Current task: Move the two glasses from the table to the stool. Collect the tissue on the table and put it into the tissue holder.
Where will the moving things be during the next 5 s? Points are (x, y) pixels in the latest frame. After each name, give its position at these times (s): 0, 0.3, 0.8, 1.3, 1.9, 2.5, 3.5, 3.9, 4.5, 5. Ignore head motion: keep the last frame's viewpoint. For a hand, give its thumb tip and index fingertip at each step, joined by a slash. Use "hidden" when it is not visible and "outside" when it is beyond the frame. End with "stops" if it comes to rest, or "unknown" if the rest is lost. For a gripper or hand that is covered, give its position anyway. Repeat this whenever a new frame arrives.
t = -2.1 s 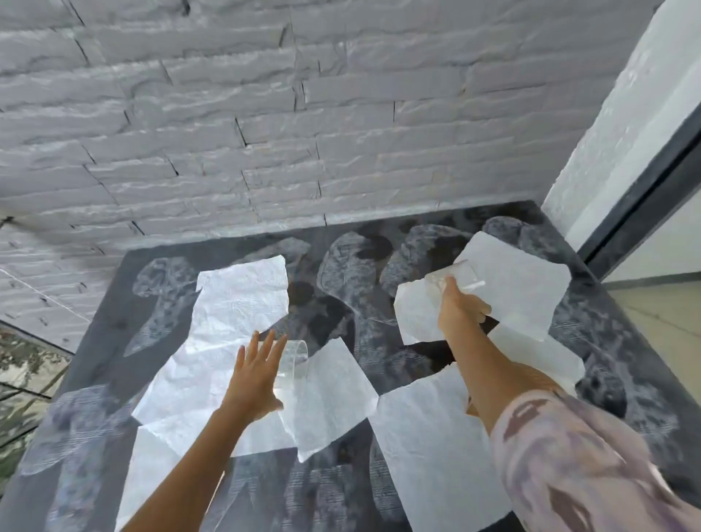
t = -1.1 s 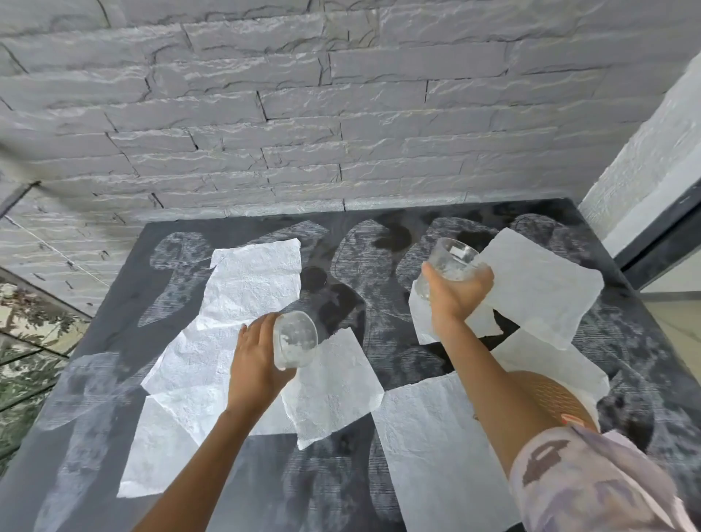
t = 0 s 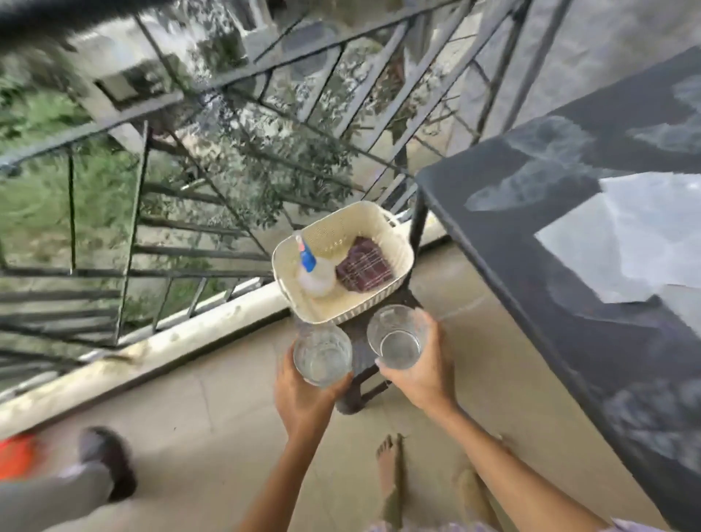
clear drinking glass: (398, 337) (365, 341) (360, 338) (358, 335) (427, 398) hidden hidden hidden hidden hidden
left hand: (353, 370)/(306, 343) (342, 370)/(309, 348) (341, 360)/(310, 339) (346, 361)/(291, 325) outside/(694, 73) unknown
right hand: (374, 365)/(410, 312) (356, 366)/(377, 320) (352, 360)/(372, 316) (348, 347)/(377, 296) outside unknown

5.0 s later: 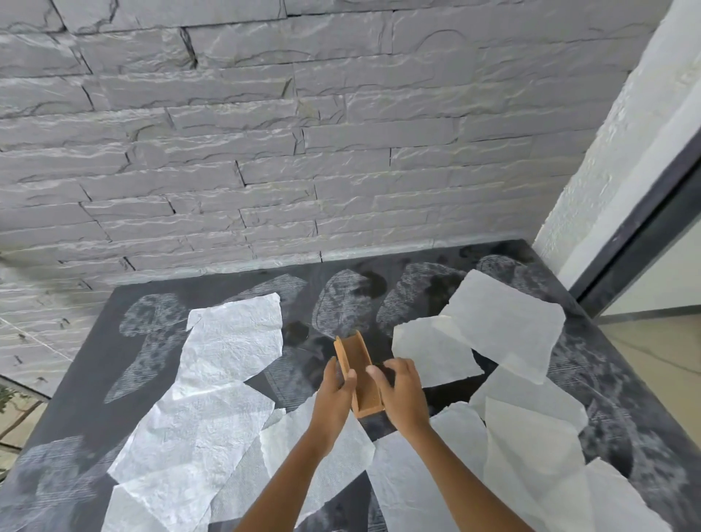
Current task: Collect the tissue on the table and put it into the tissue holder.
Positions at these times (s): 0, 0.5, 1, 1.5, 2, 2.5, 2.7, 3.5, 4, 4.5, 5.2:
white tissue bunch: (434, 351) (433, 351) (413, 386) (466, 427) (481, 430) (524, 420) (515, 428) (507, 442) (492, 412) (461, 421) (458, 421)
white tissue sheet: (533, 461) (533, 461) (533, 461) (533, 461) (548, 452) (557, 425) hidden hidden hidden hidden hidden
white tissue sheet: (619, 501) (619, 501) (619, 501) (619, 501) (619, 501) (619, 501) (619, 501) (626, 452) (509, 412) hidden hidden
white tissue sheet: (531, 399) (531, 399) (531, 399) (531, 399) (531, 399) (531, 399) (531, 399) (531, 399) (531, 399) (531, 399) (517, 413)
left hand: (355, 370)/(351, 353) (382, 382)/(386, 373) (414, 395)/(422, 390) (461, 424)/(469, 416) (473, 424)/(478, 420) (500, 398)/(540, 422) (496, 424)/(514, 424) (481, 431)/(480, 428) (469, 398)/(493, 410) (444, 410)/(441, 409) (441, 407)/(439, 406)
right hand: (374, 368)/(389, 358) (419, 369)/(423, 358) (435, 438)/(436, 408) (568, 446)/(586, 445) (584, 420)/(587, 426) (494, 414)/(496, 392) (534, 430)/(526, 410) (635, 430)/(644, 444) (469, 426)/(460, 415) (562, 402)/(580, 398) (525, 405)/(523, 384)

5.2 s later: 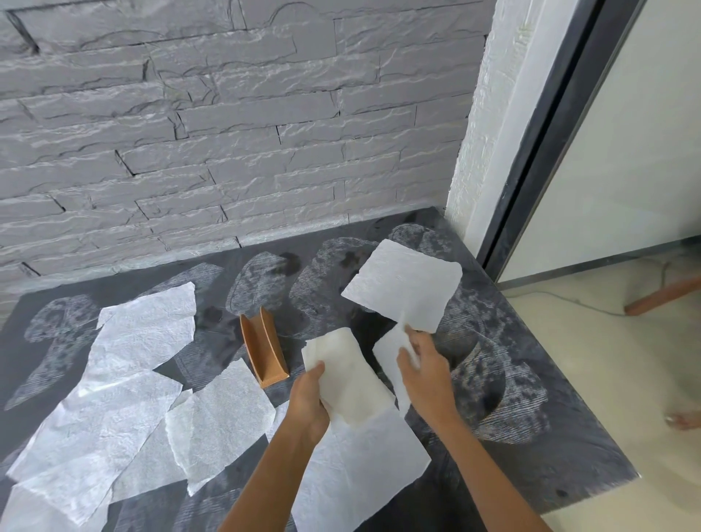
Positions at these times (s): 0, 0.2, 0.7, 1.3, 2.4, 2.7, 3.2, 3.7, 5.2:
white tissue bunch: (346, 375) (345, 375) (311, 392) (263, 427) (293, 375) (320, 348) (322, 345) (280, 373) outside
white tissue sheet: (394, 360) (373, 349) hidden hidden hidden hidden hidden hidden hidden
white tissue sheet: (356, 463) (356, 463) (345, 472) (349, 436) (301, 374) hidden hidden hidden hidden
white tissue sheet: (404, 284) (404, 284) (404, 284) (404, 284) (404, 284) (404, 284) (413, 283) (302, 329) hidden
white tissue sheet: (220, 423) (220, 423) (220, 423) (220, 423) (220, 423) (220, 423) (220, 423) (220, 423) (196, 415)
left hand: (326, 364)/(328, 364) (321, 352)/(343, 353) (288, 393)/(294, 383) (244, 420)/(253, 416) (270, 353)/(287, 351) (285, 331)/(288, 316) (286, 331)/(288, 320) (242, 355)/(267, 350) outside
right hand: (396, 351)/(396, 334) (353, 378)/(349, 347) (378, 391)/(384, 384) (380, 376)/(383, 380) (298, 365)/(306, 353) (389, 311)/(394, 302) (384, 297)/(385, 302) (259, 362)/(267, 367) (150, 442)/(154, 441)

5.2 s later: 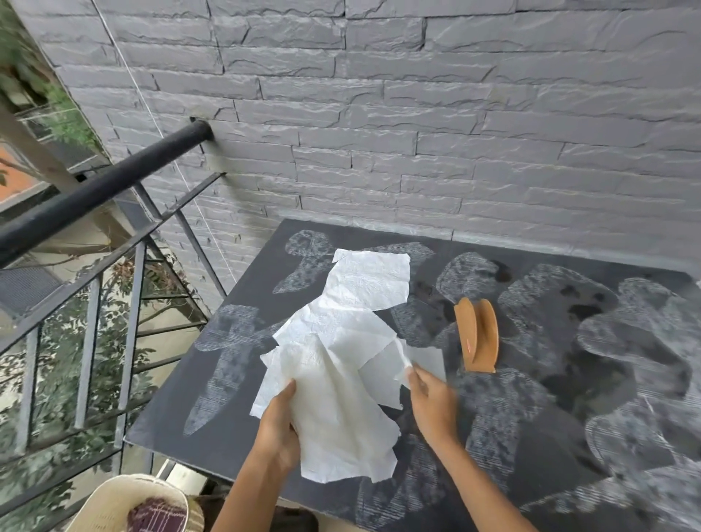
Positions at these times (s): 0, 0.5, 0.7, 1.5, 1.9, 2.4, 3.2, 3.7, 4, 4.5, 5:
white tissue bunch: (331, 409) (321, 387) (324, 389) (305, 400) (320, 394) (283, 386) (200, 437) (237, 415) (254, 402) (254, 373) (270, 344)
white tissue sheet: (382, 376) (382, 376) (382, 376) (382, 368) (356, 335) hidden hidden hidden hidden hidden hidden
white tissue sheet: (266, 392) (266, 392) (266, 392) (266, 392) (266, 392) (266, 392) (266, 392) (272, 344) (299, 386) hidden hidden
white tissue sheet: (342, 330) (342, 330) (342, 330) (342, 330) (342, 330) (342, 330) (342, 330) (342, 330) (342, 330) (342, 330) (338, 301)
left hand: (299, 380)/(314, 378) (298, 351)/(337, 364) (312, 372)/(325, 372) (278, 382)/(293, 380) (303, 375)/(316, 379) (271, 379)/(286, 383) (172, 429)/(190, 423) (213, 400)/(232, 400) (240, 386)/(255, 391) (232, 360)/(242, 357) (252, 332)/(262, 331)
right hand: (405, 365)/(399, 366) (312, 410)/(311, 377) (332, 385)/(330, 358) (408, 364)/(407, 381) (372, 346)/(365, 345) (288, 403)/(284, 391) (312, 402)/(314, 415) (263, 381)/(260, 384) (227, 427)/(226, 411) (328, 379)/(323, 353) (364, 305)/(353, 305)

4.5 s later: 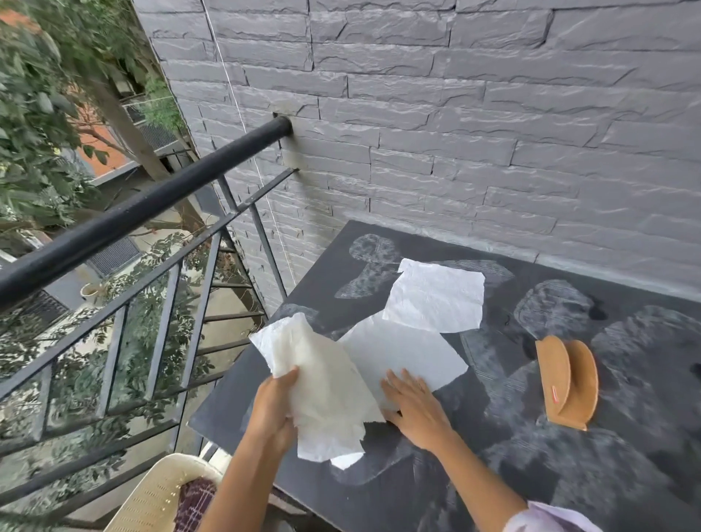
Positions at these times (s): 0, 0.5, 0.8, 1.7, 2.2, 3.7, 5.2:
white tissue bunch: (318, 387) (335, 358) (379, 347) (366, 328) (367, 324) (405, 302) (554, 380)
white tissue sheet: (403, 353) (406, 326) (396, 303) hidden hidden hidden hidden
white tissue sheet: (437, 296) (437, 296) (437, 296) (437, 296) (438, 279) hidden hidden
left hand: (298, 370)/(306, 367) (319, 343)/(328, 343) (366, 328)/(377, 329) (354, 312)/(363, 316) (351, 303)/(360, 310) (412, 294)/(416, 289) (495, 328)/(510, 305)
right hand: (388, 401)/(383, 372) (439, 331)/(426, 329) (414, 326)/(402, 308) (430, 328)/(431, 320) (454, 290)/(450, 299) (456, 339)/(443, 348) (592, 404)/(629, 358)

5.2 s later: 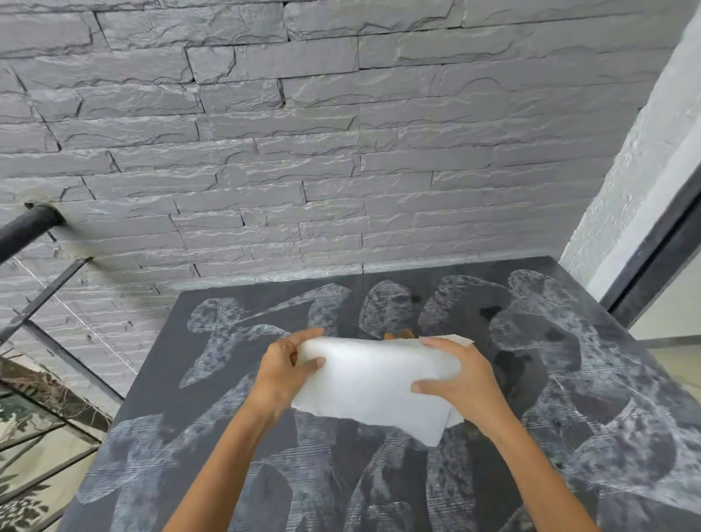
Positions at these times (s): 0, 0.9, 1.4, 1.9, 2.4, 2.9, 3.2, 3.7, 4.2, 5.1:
brown tissue holder: (399, 336) (399, 336) (399, 336) (399, 336) (399, 336) (399, 336) (399, 336) (399, 354) (402, 355) outside
white tissue bunch: (378, 382) (418, 361) (427, 325) (423, 343) (412, 357) (416, 361) (416, 368) (409, 359) (409, 359) outside
left hand: (323, 358)/(326, 332) (373, 340)/(366, 322) (382, 305)/(382, 292) (393, 306)/(394, 300) (388, 324)/(387, 312) (380, 326)/(377, 316) (382, 328)/(382, 318) (384, 350)/(384, 342) (402, 364)/(401, 341) outside
right hand: (407, 388)/(415, 339) (470, 336)/(479, 340) (460, 334)/(471, 323) (437, 363)/(445, 355) (429, 386)/(427, 374) (433, 392)/(434, 384) (421, 403)/(431, 388) (433, 368)/(454, 351) (422, 347)/(409, 354) outside

